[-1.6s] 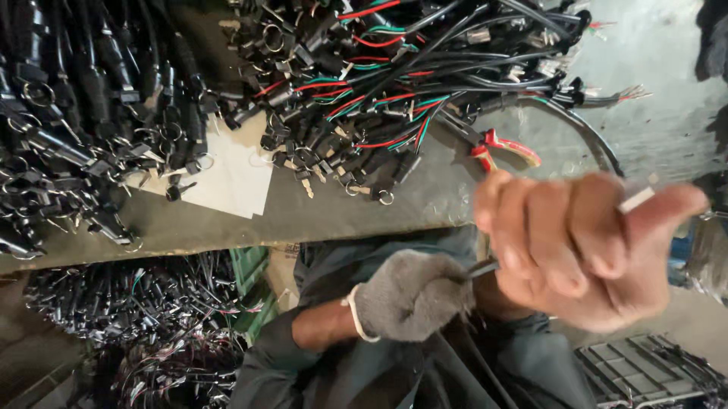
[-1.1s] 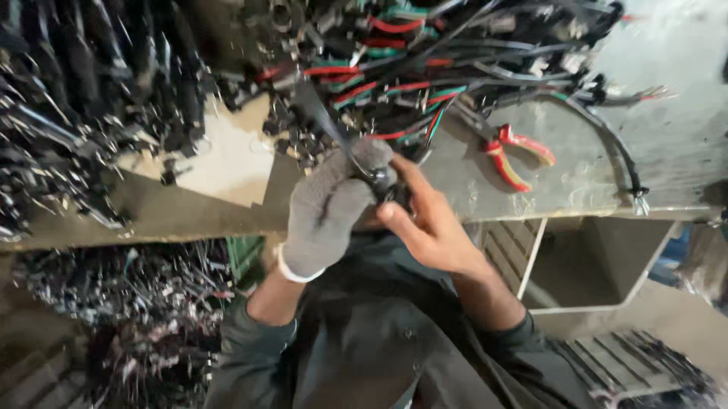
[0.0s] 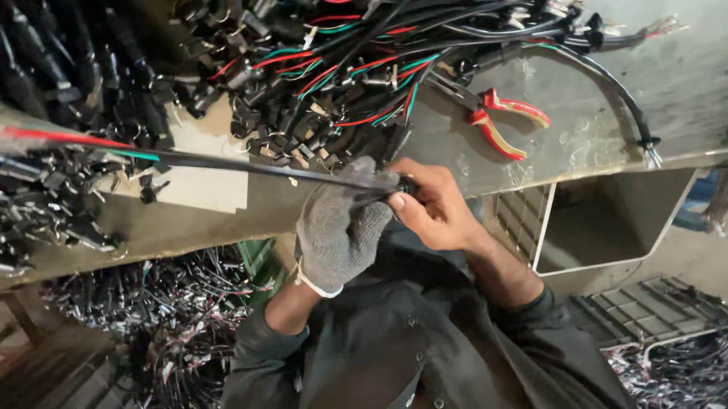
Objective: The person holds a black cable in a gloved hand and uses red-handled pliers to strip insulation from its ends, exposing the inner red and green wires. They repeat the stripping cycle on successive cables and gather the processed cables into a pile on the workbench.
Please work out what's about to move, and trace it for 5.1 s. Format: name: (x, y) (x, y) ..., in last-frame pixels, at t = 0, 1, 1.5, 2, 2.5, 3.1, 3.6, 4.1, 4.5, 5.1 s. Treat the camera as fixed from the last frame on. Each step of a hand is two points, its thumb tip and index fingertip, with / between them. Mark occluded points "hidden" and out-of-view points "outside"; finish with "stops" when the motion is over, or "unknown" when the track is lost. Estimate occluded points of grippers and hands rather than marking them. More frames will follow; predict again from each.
red-handled needle-nose pliers: (482, 108) (482, 108) (519, 128) (425, 190) (417, 193) (416, 198) (420, 188) (445, 137) stops
black key-switch cable: (245, 167) (266, 116) (370, 72) (453, 93) (398, 91) (461, 89) (500, 112) hidden hidden hidden
black key-switch cable: (571, 52) (571, 52) (571, 52) (571, 52) (571, 52) (571, 52) (571, 52) (586, 66) (586, 95) (436, 176)
left hand: (386, 203)/(376, 173) (384, 186)/(387, 153) (370, 199)/(380, 182) (374, 221)/(371, 159) (391, 215)/(365, 168) (377, 193)/(372, 159) (394, 229)/(387, 170) (160, 157)/(74, 138) (436, 188)/(430, 127) (402, 203)/(418, 197)
right hand: (397, 199)/(385, 186) (403, 203)/(409, 151) (493, 153)/(492, 131) (386, 186)/(415, 165) (404, 198)/(414, 169) (399, 200)/(421, 180) (406, 186)/(413, 163) (554, 70)/(587, 48) (569, 107)/(570, 105) (421, 185)/(433, 171)

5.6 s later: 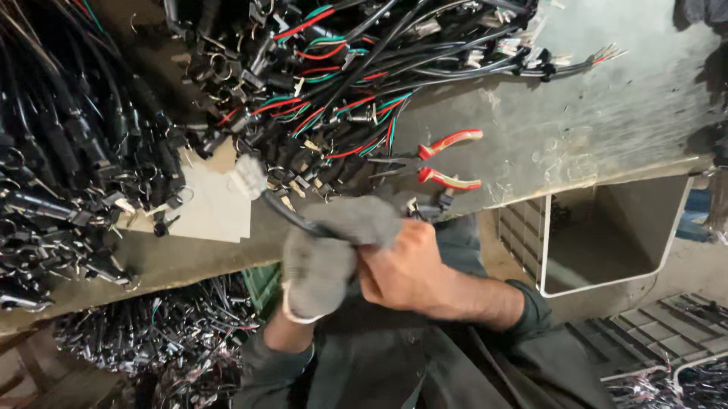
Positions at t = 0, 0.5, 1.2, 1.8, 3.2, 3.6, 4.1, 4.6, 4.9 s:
red-handled needle-nose pliers: (427, 162) (427, 162) (427, 162) (427, 162) (427, 162) (427, 162) (427, 162) (476, 191) (401, 215)
black key-switch cable: (330, 233) (478, 296) (267, 233) (247, 190) (274, 190) (283, 263) (278, 108) (431, 126) (441, 138)
left hand: (339, 250)/(350, 240) (448, 311)/(457, 300) (352, 220)/(339, 198) (370, 219)/(339, 165) (380, 244)/(371, 200) (379, 279)/(383, 255) (328, 213)/(341, 187) (373, 246)/(386, 216) (358, 243)/(357, 178)
right hand: (355, 260)/(343, 227) (591, 284)/(515, 298) (377, 219)/(370, 188) (377, 218)/(370, 189) (378, 232)/(356, 213) (388, 268)/(367, 262) (379, 248)/(400, 173) (439, 215)/(435, 197) (372, 212)/(397, 196)

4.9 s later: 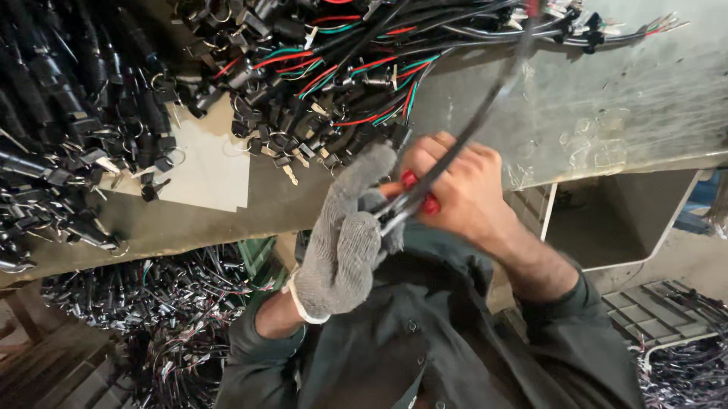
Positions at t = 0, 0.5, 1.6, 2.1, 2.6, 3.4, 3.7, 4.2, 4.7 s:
red-handled needle-nose pliers: (416, 194) (414, 193) (428, 203) (455, 125) (465, 125) stops
black key-switch cable: (483, 111) (409, 87) (498, 165) (45, 156) hidden hidden hidden hidden hidden
black key-switch cable: hidden hidden hidden hidden (422, 88) (340, 282) (309, 208) (478, 236) (273, 115)
left hand: (371, 224)/(372, 150) (398, 230)/(361, 173) (400, 256)/(408, 192) (182, 196)/(104, 155) (352, 158)/(305, 105) (299, 229)/(344, 199) (325, 213)/(334, 201) (441, 253)/(433, 218) (358, 208)/(370, 184)
right hand: (383, 188)/(413, 172) (404, 195)/(412, 169) (396, 204)/(414, 182) (445, 114)/(470, 70) (448, 76)/(437, 63) (360, 289)/(344, 258) (381, 229)/(396, 203) (726, 270)/(663, 297) (391, 206)/(370, 168)

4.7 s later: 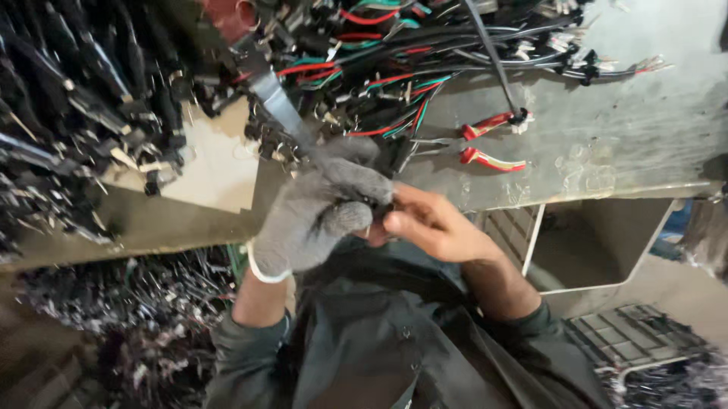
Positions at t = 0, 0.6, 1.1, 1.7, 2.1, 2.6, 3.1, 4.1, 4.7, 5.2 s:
red-handled needle-nose pliers: (469, 143) (469, 143) (469, 143) (469, 143) (469, 143) (497, 159) (418, 198) (429, 214) (417, 221) (441, 172)
black key-switch cable: (290, 123) (255, 146) (352, 103) (290, 242) (337, 99) (429, 93) (514, 158) (472, 123) (503, 226) (415, 146)
left hand: (369, 215)/(379, 193) (388, 218)/(373, 192) (392, 211)/(374, 173) (393, 274)/(404, 248) (395, 205)/(402, 181) (367, 207)/(377, 187) (376, 242)/(372, 190) (376, 218)/(372, 188) (399, 287)/(416, 214) (366, 226)/(342, 175)
right hand: (395, 217)/(375, 179) (403, 210)/(390, 179) (402, 206)/(393, 186) (398, 263)/(385, 254) (403, 210)/(405, 171) (473, 171)/(496, 139) (406, 196)/(408, 174) (422, 211)/(428, 191) (381, 225)/(410, 210) (418, 177)/(442, 153)

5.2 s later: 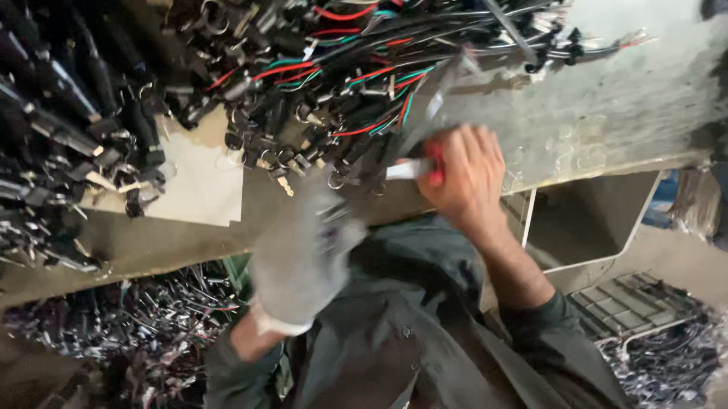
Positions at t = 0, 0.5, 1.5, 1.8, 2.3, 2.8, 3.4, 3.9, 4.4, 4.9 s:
red-handled needle-nose pliers: (432, 165) (444, 137) stops
black key-switch cable: (498, 16) (471, 21) (354, 264) (307, 215) (493, 296) (235, 218) (234, 248) (273, 236) (254, 225) (265, 305)
left hand: (360, 228)/(331, 179) (249, 191)/(179, 145) (340, 223)/(366, 209) (306, 235)/(331, 227) (465, 325)/(472, 291) (356, 213)/(364, 197) (392, 227)/(379, 207) (391, 220)/(362, 175) (391, 225)/(373, 176) (392, 275)/(399, 247)
right hand: (409, 172)/(432, 146) (481, 20)/(485, 29) (370, 291)/(360, 258) (361, 235)/(388, 220) outside/(592, 329) (390, 200)/(365, 187) (397, 227)/(375, 182) (396, 221)/(392, 182) (393, 223)/(383, 216) (393, 267)/(373, 264)

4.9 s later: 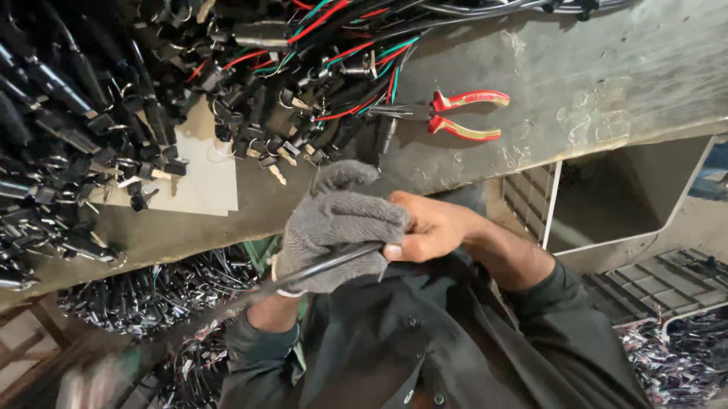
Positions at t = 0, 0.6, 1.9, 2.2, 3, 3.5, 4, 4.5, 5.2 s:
red-handled needle-nose pliers: (437, 114) (437, 114) (418, 172) (418, 180) (421, 186) (418, 177) (441, 185) (501, 80) (501, 80)
black key-switch cable: (256, 293) (257, 65) (444, 97) (419, 82) (465, 81) (467, 109) (535, 124) hidden hidden
left hand: (384, 261)/(389, 232) (327, 174)/(341, 145) (390, 245)/(387, 154) (398, 218)/(361, 160) (399, 221)/(374, 157) (406, 220)/(382, 148) (415, 242)/(427, 168) unknown
right hand: (389, 252)/(371, 249) (379, 188)/(427, 112) (380, 180)/(410, 157) (387, 176)/(404, 149) (390, 176)/(414, 164) (405, 189)/(421, 168) (397, 160)/(423, 164) (436, 73)/(433, 37) (464, 163)/(417, 146)

